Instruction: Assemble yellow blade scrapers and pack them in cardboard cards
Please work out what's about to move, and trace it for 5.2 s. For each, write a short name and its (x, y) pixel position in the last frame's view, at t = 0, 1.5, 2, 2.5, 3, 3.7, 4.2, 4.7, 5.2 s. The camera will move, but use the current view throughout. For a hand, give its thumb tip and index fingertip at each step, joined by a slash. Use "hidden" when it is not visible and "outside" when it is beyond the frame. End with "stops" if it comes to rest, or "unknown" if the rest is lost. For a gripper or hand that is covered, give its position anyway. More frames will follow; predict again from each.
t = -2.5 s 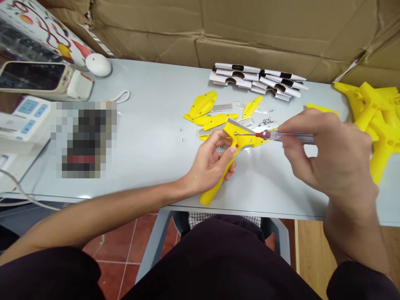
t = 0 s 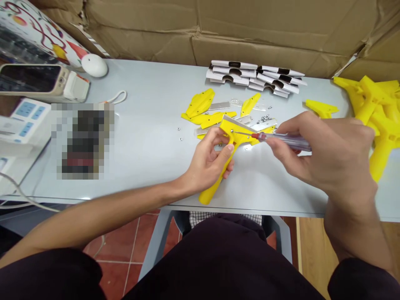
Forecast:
right hand: (269, 139)/(280, 138) (269, 142)/(275, 137) (271, 141)/(276, 133) (272, 140)/(275, 136) (271, 140)/(277, 131) (278, 140)/(266, 143) (271, 141)/(274, 133) (273, 141)/(276, 135) (272, 137)/(267, 133)

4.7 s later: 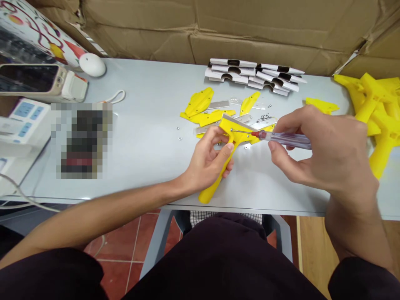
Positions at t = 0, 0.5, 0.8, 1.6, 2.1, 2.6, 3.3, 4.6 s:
yellow blade scraper: (229, 147) (229, 146) (230, 148) (230, 148) (230, 147) (230, 147) (225, 149) (221, 135)
clear-handled screwdriver: (272, 137) (269, 134) (269, 136) (270, 134) (271, 134) (272, 132) (260, 151) (268, 115)
left hand: (236, 144)/(227, 142) (235, 143)/(227, 142) (235, 144)/(226, 143) (238, 145)/(228, 142) (238, 145)/(226, 142) (236, 144)/(226, 142) (228, 147)/(222, 142) (235, 122)/(223, 116)
right hand: (273, 140)/(275, 134) (271, 135)/(266, 131) (263, 136)/(277, 134) (272, 137)/(264, 131) (265, 142)/(267, 130) (269, 138)/(272, 129) (266, 157)/(265, 166) (273, 118)/(275, 118)

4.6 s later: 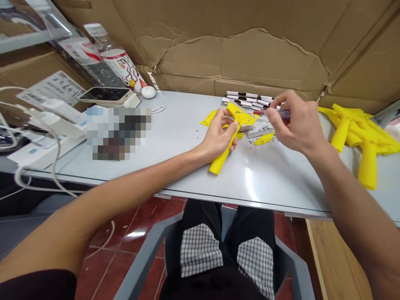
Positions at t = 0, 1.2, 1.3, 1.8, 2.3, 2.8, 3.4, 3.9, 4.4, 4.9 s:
yellow blade scraper: (231, 133) (233, 145) (233, 146) (233, 146) (231, 148) (226, 131) (228, 134) (227, 135) (225, 133) (245, 126)
clear-handled screwdriver: (266, 112) (266, 119) (267, 119) (268, 121) (258, 134) (276, 133) (278, 153) (280, 154) (288, 153) hidden
left hand: (243, 123)/(234, 120) (242, 134)/(237, 131) (242, 134)/(238, 132) (242, 135)/(238, 132) (247, 136)/(243, 133) (231, 119)/(230, 109) (238, 126)/(235, 121) (236, 126)/(235, 121) (239, 117)/(242, 121) (251, 118)/(245, 125)
right hand: (269, 113)/(271, 116) (264, 120)/(269, 122) (265, 117)/(272, 123) (268, 125)/(268, 127) (255, 134)/(247, 128) (275, 136)/(274, 135) (282, 158)/(277, 157) (283, 160)/(276, 155) (277, 153)/(278, 147) (240, 136)/(239, 136)

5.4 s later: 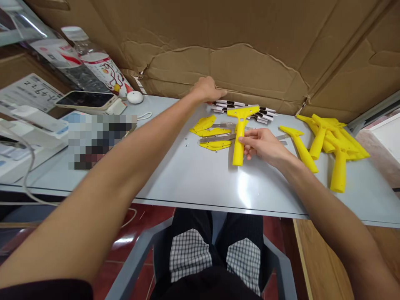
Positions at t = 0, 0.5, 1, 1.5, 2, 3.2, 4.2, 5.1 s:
yellow blade scraper: (241, 133) (247, 126) (250, 130) (291, 105) (256, 113) (217, 155) (230, 157) (231, 159)
black and white cardboard card: (229, 103) (224, 80) (230, 112) (232, 139) (229, 141) (221, 131) (222, 132) (227, 135)
left hand: (226, 96)/(218, 99) (214, 81)/(211, 87) (220, 113)/(214, 119) (226, 140)/(219, 140) (232, 144)/(226, 134) (224, 135)/(209, 116) (217, 130)/(215, 124) (223, 146)/(227, 131)
right hand: (233, 139)/(240, 140) (240, 134)/(245, 135) (244, 128)/(250, 130) (271, 105)/(276, 110) (239, 126)/(245, 127) (238, 129)/(235, 124) (225, 144)/(239, 125) (238, 144)/(236, 139)

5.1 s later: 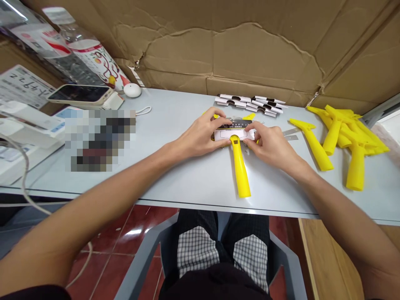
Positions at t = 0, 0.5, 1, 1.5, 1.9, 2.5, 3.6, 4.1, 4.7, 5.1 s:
yellow blade scraper: (238, 156) (236, 155) (237, 156) (237, 162) (237, 162) (240, 166) (280, 170) (245, 168) stops
black and white cardboard card: (234, 130) (233, 131) (234, 133) (232, 138) (232, 137) (236, 137) (272, 141) (244, 148) (246, 144) (245, 145)
left hand: (230, 142)/(233, 126) (230, 142)/(231, 132) (230, 144)/(232, 131) (229, 150)/(230, 135) (231, 148)/(234, 128) (232, 152)/(236, 133) (246, 154)/(265, 152) (232, 122)/(244, 120) (233, 159)/(242, 148) (223, 176)/(227, 152)
right hand: (246, 139)/(244, 134) (246, 141)/(244, 137) (247, 142)/(245, 138) (249, 146)/(248, 146) (244, 146)/(241, 140) (237, 179)/(238, 152) (275, 173)/(273, 141) (246, 170)/(247, 149) (251, 167)/(252, 156) (256, 174)/(260, 154)

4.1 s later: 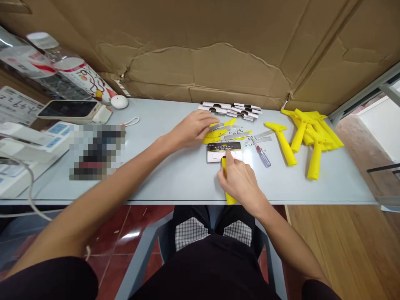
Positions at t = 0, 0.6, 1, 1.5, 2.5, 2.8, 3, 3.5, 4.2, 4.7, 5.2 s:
yellow blade scraper: (225, 168) (226, 171) (224, 171) (224, 171) (224, 171) (224, 171) (224, 171) (226, 166) (168, 134) (161, 130) (157, 126)
black and white cardboard card: (224, 152) (224, 149) (222, 150) (222, 150) (222, 150) (222, 150) (222, 150) (227, 148) (169, 112) (168, 111) (161, 110)
left hand: (212, 129)/(222, 127) (214, 161)/(222, 152) (207, 176)/(209, 156) (207, 174)/(209, 158) (208, 166)/(211, 157) (207, 170)/(210, 158) (209, 171)/(210, 163) (228, 172)/(231, 157) (175, 136)/(177, 123) (171, 131)/(172, 121) (208, 96)/(211, 92)
right hand: (226, 170)/(228, 152) (228, 167)/(231, 157) (235, 173)/(240, 155) (234, 174)/(240, 157) (232, 175)/(243, 158) (233, 175)/(243, 158) (233, 175)/(242, 158) (236, 176)/(240, 161) (233, 176)/(240, 161) (233, 177)/(239, 161) (239, 176)/(239, 166)

